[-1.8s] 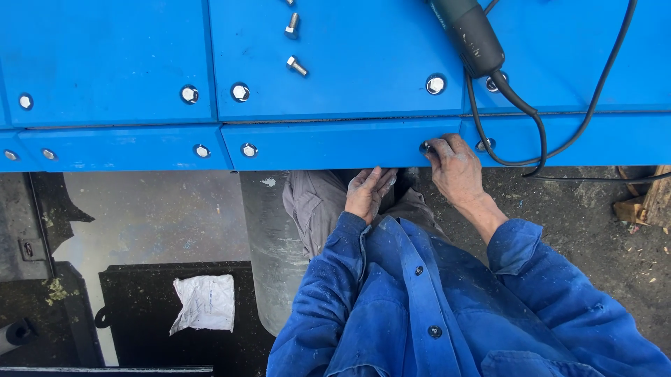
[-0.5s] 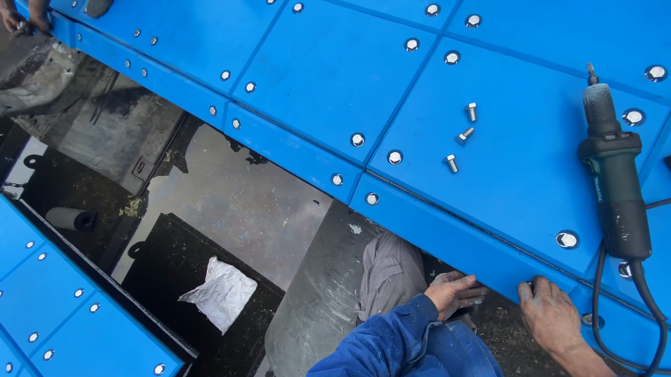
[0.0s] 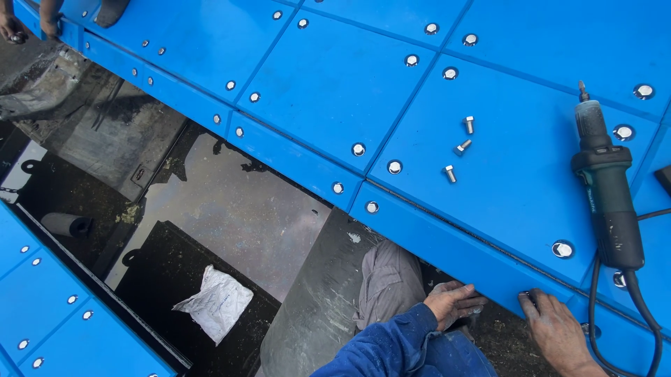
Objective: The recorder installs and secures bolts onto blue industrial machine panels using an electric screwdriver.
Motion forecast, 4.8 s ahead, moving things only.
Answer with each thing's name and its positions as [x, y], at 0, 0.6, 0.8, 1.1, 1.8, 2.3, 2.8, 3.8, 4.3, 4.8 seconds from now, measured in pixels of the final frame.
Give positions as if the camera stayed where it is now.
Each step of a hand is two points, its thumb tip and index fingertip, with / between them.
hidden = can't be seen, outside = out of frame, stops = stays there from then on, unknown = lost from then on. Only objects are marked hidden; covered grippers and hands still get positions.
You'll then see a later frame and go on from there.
silver hex bolt: hidden [521, 295] [521, 297] [521, 295] [516, 276] [515, 283] [517, 280] [519, 276] [519, 276] [517, 281]
left hand: [469, 285]/[474, 284] [464, 283]/[467, 284] [463, 284]/[466, 284] [464, 283]/[467, 283] [453, 271]/[454, 266] [454, 272]/[453, 267] [456, 272]/[454, 267] [461, 270]/[459, 266] stops
right hand: [532, 321]/[519, 296] [517, 306]/[530, 299] [514, 305]/[531, 303] [515, 310]/[531, 303] [511, 283]/[522, 277] [510, 291]/[523, 283] [511, 287]/[524, 282] [511, 284]/[521, 279] [514, 286]/[522, 278] [510, 292]/[525, 285]

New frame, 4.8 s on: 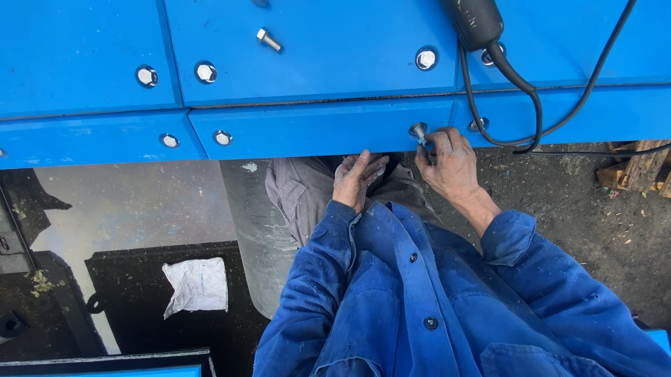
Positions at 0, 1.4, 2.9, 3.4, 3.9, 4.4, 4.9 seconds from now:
silver hex bolt: [421, 137] [416, 131] [408, 127] [408, 126] [406, 126] [407, 122] [409, 121]
left hand: [364, 153]/[370, 149] [362, 155]/[371, 150] [377, 154]/[377, 99] [374, 152]/[377, 99] [358, 133]/[374, 97] [369, 147]/[376, 97] [364, 146]/[369, 97]
right hand: [420, 152]/[429, 138] [417, 144]/[425, 131] [406, 140]/[414, 129] [403, 138]/[409, 128] [402, 138]/[408, 124] [405, 135]/[411, 123] [401, 131]/[411, 124]

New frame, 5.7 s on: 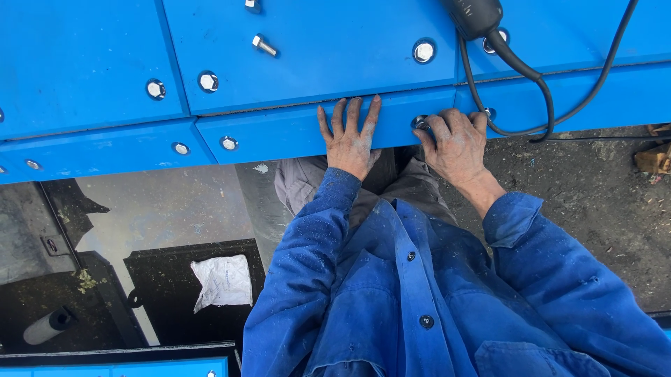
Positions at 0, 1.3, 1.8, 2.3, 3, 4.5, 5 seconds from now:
silver hex bolt: [420, 123] [417, 122] [417, 123] [415, 124] [415, 126] [416, 130] [418, 137]
left hand: [378, 152]/[379, 99] [376, 151]/[376, 98] [376, 152]/[376, 98] [376, 153]/[375, 100] [376, 154]/[374, 101] [416, 142]/[409, 128] [417, 143]/[412, 134]
right hand: [417, 134]/[428, 123] [414, 132]/[421, 122] [405, 134]/[423, 125] [412, 133]/[420, 125] [413, 138]/[415, 127] [427, 128]/[431, 150] [441, 144]/[423, 154]

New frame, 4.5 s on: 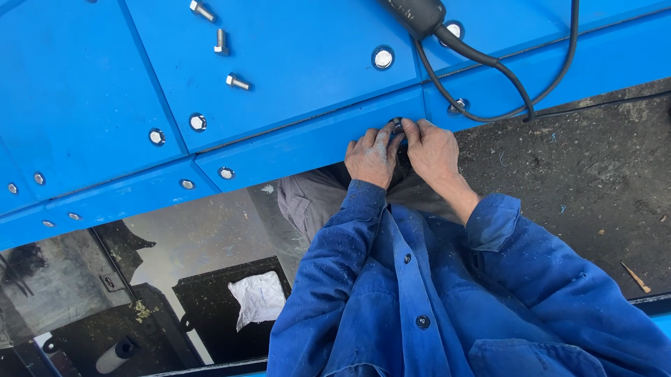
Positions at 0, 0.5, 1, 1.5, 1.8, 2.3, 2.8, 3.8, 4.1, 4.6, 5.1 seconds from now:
silver hex bolt: [396, 125] [399, 131] [393, 134] [387, 136] [387, 136] [389, 133] [386, 137] [316, 67] stops
narrow blue panel strip: [312, 146] [312, 146] [312, 146] [312, 146] [312, 146] [312, 146] [306, 158] [320, 153] [321, 155] [319, 151] [318, 146]
left hand: [399, 136]/[390, 124] [398, 138]/[392, 129] [388, 148]/[394, 129] [392, 146]/[385, 124] [385, 158]/[373, 110] [392, 149]/[388, 124] [393, 142]/[381, 138] [404, 147]/[400, 141] [398, 157]/[402, 141] [406, 156]/[402, 144] [414, 158]/[401, 137]
right hand: [405, 122]/[415, 142] [424, 136]/[411, 147] [417, 138]/[408, 149] [412, 170]/[416, 141] [413, 152]/[408, 102] [413, 158]/[412, 114] [428, 158]/[430, 146] [425, 155]/[422, 151] [424, 157]/[422, 154] [422, 155]/[421, 153] [425, 150]/[422, 148]

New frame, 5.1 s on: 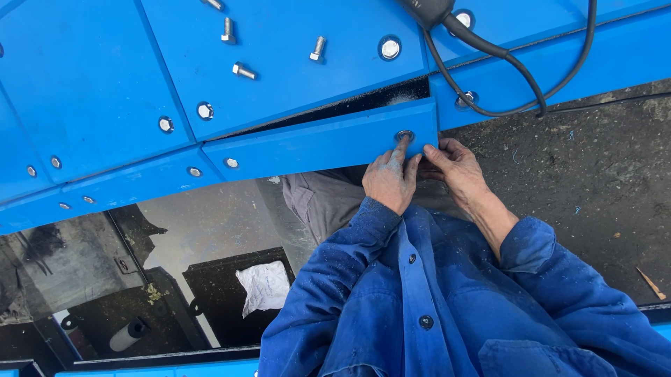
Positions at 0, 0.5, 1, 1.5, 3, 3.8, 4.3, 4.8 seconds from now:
narrow blue panel strip: [321, 143] [322, 143] [314, 149] [290, 136] [321, 161] [306, 163] stops
silver flat washer: [405, 136] [393, 140] hidden hidden [283, 87] stops
green and black corded Makita power tool: [428, 9] [428, 9] [428, 9] hidden [322, 41] [395, 276] [411, 317] [428, 319]
left hand: [418, 157]/[405, 135] [399, 145]/[391, 139] [288, 78]/[281, 78] [313, 139]/[324, 146] [356, 178]/[362, 170] [416, 210]/[423, 215] [430, 222]/[446, 232] [454, 261]/[469, 265]
right hand: [429, 148]/[427, 146] [432, 143]/[429, 144] [424, 137]/[427, 139] [405, 104]/[402, 95] [396, 8]/outside [442, 261]/[446, 228] [459, 248]/[449, 227] [473, 242]/[463, 228]

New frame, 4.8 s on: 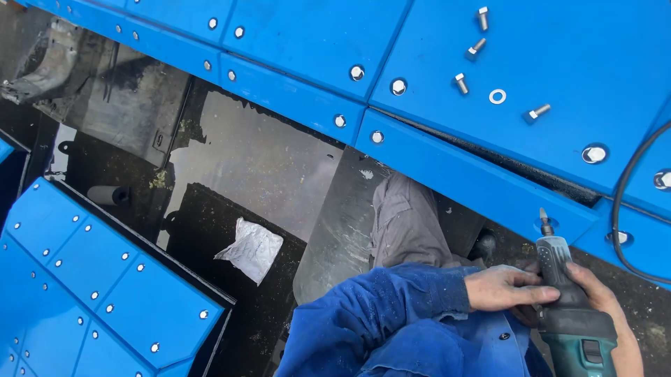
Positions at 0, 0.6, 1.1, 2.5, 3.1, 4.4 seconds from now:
narrow blue panel strip: [467, 180] [452, 158] [432, 146] [430, 142] [430, 144] [421, 140]
green and black corded Makita power tool: [577, 333] [603, 366] [572, 294] [558, 275] [568, 281] [555, 279]
left hand: [545, 290]/[547, 301] [473, 187]/[473, 187] [474, 179]/[472, 171] [479, 181]/[478, 176] [478, 182]/[477, 176] [471, 178]/[469, 170]
right hand: [568, 279]/[552, 264] [585, 294]/[572, 292] [557, 243]/[545, 212] [541, 190]/[535, 197] [550, 198]/[533, 209] [540, 195]/[528, 202]

